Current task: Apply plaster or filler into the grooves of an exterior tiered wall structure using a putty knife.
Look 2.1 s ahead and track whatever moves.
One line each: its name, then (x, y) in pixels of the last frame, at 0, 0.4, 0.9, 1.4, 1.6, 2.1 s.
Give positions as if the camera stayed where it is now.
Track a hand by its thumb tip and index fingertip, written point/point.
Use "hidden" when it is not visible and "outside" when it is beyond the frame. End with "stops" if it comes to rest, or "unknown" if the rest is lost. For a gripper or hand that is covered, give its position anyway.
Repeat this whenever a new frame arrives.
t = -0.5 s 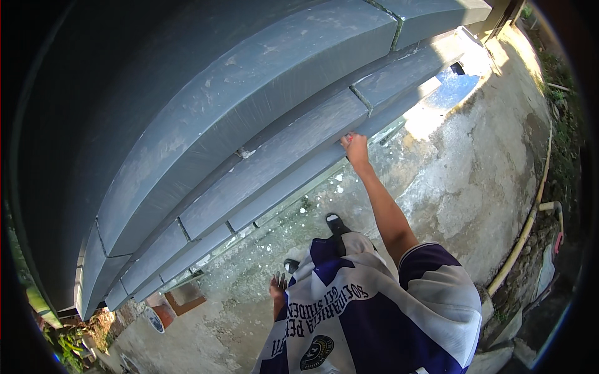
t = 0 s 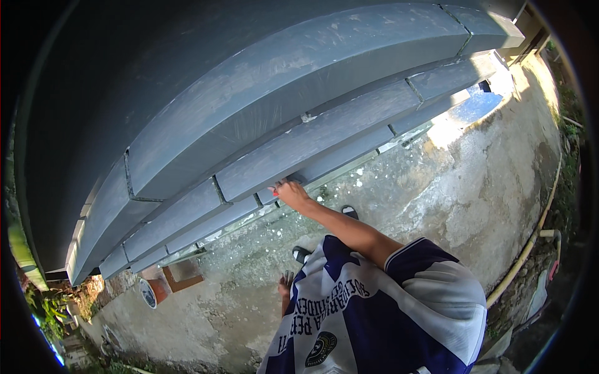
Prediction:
small red-handled brush or putty knife: (280, 185) (320, 164) (278, 189) (277, 187) (271, 189) (264, 201)
left hand: (281, 275)/(283, 272) (267, 286)/(271, 283) (265, 286)/(269, 282) (269, 288)/(272, 285) (275, 288)/(273, 286) (264, 289)/(267, 285)
right hand: (273, 190)/(280, 186) (322, 155)/(323, 155) (271, 198)/(271, 194) (275, 198)/(278, 197) (272, 200)/(275, 200) (270, 215)/(273, 213)

